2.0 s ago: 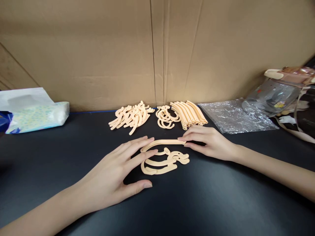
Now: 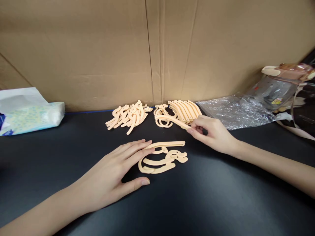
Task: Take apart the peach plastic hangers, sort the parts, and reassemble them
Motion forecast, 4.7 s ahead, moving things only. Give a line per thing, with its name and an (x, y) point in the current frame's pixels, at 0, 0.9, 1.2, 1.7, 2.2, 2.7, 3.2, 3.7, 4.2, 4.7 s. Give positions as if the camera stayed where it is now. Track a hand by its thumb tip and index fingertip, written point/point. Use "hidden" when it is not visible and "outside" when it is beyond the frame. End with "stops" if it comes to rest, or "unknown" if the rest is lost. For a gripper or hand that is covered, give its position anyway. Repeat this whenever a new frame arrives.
peach grooved hanger arm: (173, 120) (163, 141) (161, 143) stops
peach hanger hook: (140, 162) (140, 162) (140, 162) (140, 162) (140, 165) (146, 159) (147, 163) (174, 144) (180, 137) (193, 140)
left hand: (148, 178)/(156, 150) (142, 159)/(150, 147) (140, 156)/(146, 149) (140, 178)/(148, 173) (140, 172)/(147, 172) (141, 175)/(145, 178) (141, 180)/(146, 187) (176, 170)/(183, 176) (184, 162)/(190, 166) (184, 167)/(197, 169)
right hand: (188, 130)/(195, 135) (182, 149)/(175, 139) (183, 148)/(176, 144) (188, 136)/(177, 136) (192, 136)/(180, 139) (196, 137)/(191, 148) (192, 138)/(193, 149) (195, 138)/(197, 151) (184, 144)/(196, 157) (183, 144)/(178, 150)

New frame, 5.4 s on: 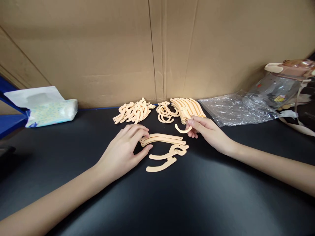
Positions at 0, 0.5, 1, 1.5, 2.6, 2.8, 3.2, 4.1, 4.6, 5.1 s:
peach grooved hanger arm: (162, 140) (163, 140) (164, 140) (157, 134) (129, 154) (123, 157) (140, 143) hidden hidden hidden
peach hanger hook: (190, 128) (189, 129) (193, 128) (195, 128) (180, 117) stops
left hand: (150, 144)/(148, 140) (149, 142)/(142, 144) (149, 142)/(144, 143) (143, 129)/(140, 129) (139, 126)/(142, 131) (148, 132)/(145, 130) (148, 141)/(152, 129) (152, 160)/(164, 149) stops
right hand: (186, 120)/(189, 131) (185, 122)/(183, 131) (190, 129)/(179, 116) (182, 130)/(178, 129) (181, 132)/(179, 131) (181, 135)/(176, 127) (181, 138)/(179, 133) (183, 133)/(179, 133) (183, 135)/(179, 132) (183, 138)/(178, 132)

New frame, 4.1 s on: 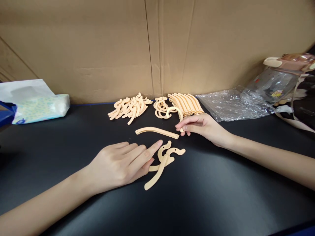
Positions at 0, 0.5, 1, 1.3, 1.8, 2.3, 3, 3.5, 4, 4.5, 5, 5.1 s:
peach grooved hanger arm: hidden hidden hidden (152, 145) (150, 142) (148, 145) (148, 145) (148, 146) (149, 147) (149, 148) (146, 143) (146, 143)
peach hanger hook: (177, 111) (178, 111) (178, 111) (178, 109) (172, 108) (167, 117) (159, 122) (168, 122) (172, 121) (173, 118) (176, 112) (175, 110)
left hand: (148, 157)/(161, 145) (149, 156)/(160, 143) (149, 157)/(161, 144) (153, 149)/(161, 131) (163, 141)/(164, 141) (160, 144)/(162, 144) (162, 144)/(160, 146) (161, 145)/(161, 147) (161, 146)/(161, 148) (162, 147)/(160, 147) (161, 141)/(159, 143) (161, 142)/(160, 143)
right hand: (180, 128)/(176, 128) (180, 131)/(176, 128) (180, 134)/(176, 128) (180, 137)/(174, 127) (167, 136)/(169, 129) (168, 136)/(168, 132) (167, 138)/(166, 136) (167, 144)/(165, 141) (167, 145)/(165, 144) (168, 143)/(167, 141) (168, 140)/(166, 137) (168, 138)/(166, 131)

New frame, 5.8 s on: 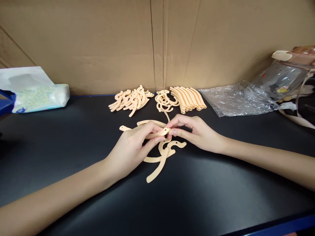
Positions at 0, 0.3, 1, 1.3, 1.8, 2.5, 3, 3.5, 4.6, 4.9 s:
peach grooved hanger arm: (149, 136) (150, 138) (149, 139) (148, 140) (132, 129) (131, 128) (133, 128) (132, 131) (131, 143) (130, 143)
peach grooved hanger arm: (158, 123) (158, 123) (158, 123) (158, 123) (159, 127) (163, 129) (164, 130) (164, 127) (166, 132) (166, 133)
peach hanger hook: (165, 113) (164, 119) (172, 122) (171, 123) (149, 101) (146, 102) (148, 101) (147, 103) (158, 115) (158, 113)
left hand: (164, 137)/(166, 137) (164, 137)/(165, 139) (164, 137)/(163, 137) (165, 137)/(163, 132) (147, 122)/(143, 115) (150, 125)/(144, 124) (149, 125)/(145, 125) (146, 120)/(147, 127) (151, 134)/(154, 135) (151, 134)/(153, 136)
right hand: (168, 133)/(165, 133) (169, 134)/(165, 134) (169, 135)/(163, 124) (169, 134)/(163, 123) (169, 136)/(169, 131) (177, 117)/(185, 128) (173, 124)/(170, 130) (171, 128)/(169, 127) (169, 133)/(173, 132) (169, 133)/(174, 133)

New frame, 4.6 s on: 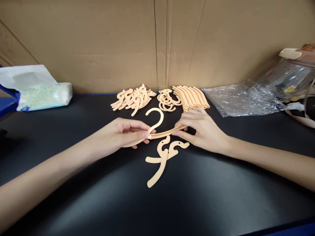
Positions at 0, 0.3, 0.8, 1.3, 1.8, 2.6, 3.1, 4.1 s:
peach grooved hanger arm: (133, 143) (133, 143) (136, 141) (137, 140) (135, 139) (135, 128) (142, 122) (155, 135)
peach grooved hanger arm: (169, 132) (169, 132) (170, 132) (171, 131) (170, 132) (172, 127) (176, 116) (183, 121)
peach hanger hook: (161, 114) (161, 113) (161, 111) (162, 110) (157, 109) (153, 105) (162, 83) (159, 112)
left hand: (153, 134)/(157, 134) (153, 134)/(155, 136) (155, 134)/(154, 137) (155, 134)/(154, 137) (152, 135)/(153, 134) (154, 129)/(156, 123) (148, 126)/(151, 116) (151, 138)/(161, 132)
right hand: (172, 133)/(176, 132) (172, 133)/(176, 132) (173, 132)/(177, 132) (172, 132)/(176, 132) (173, 131)/(176, 133) (174, 125)/(177, 129) (175, 120)/(182, 121) (180, 125)/(176, 123)

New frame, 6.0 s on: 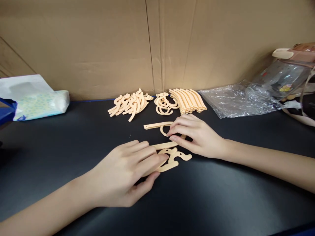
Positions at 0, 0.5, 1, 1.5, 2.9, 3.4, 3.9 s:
peach notched hanger extension: (160, 159) (156, 161) (147, 152) (148, 156) (140, 151) (141, 149) hidden
left hand: (156, 169)/(167, 161) (152, 165)/(162, 158) (140, 150)/(154, 146) (149, 156)/(144, 160) (147, 156)/(134, 161) stops
right hand: (171, 138)/(169, 138) (170, 150)/(173, 153) (170, 152)/(171, 149) (169, 150)/(170, 148) (169, 153)/(172, 149) stops

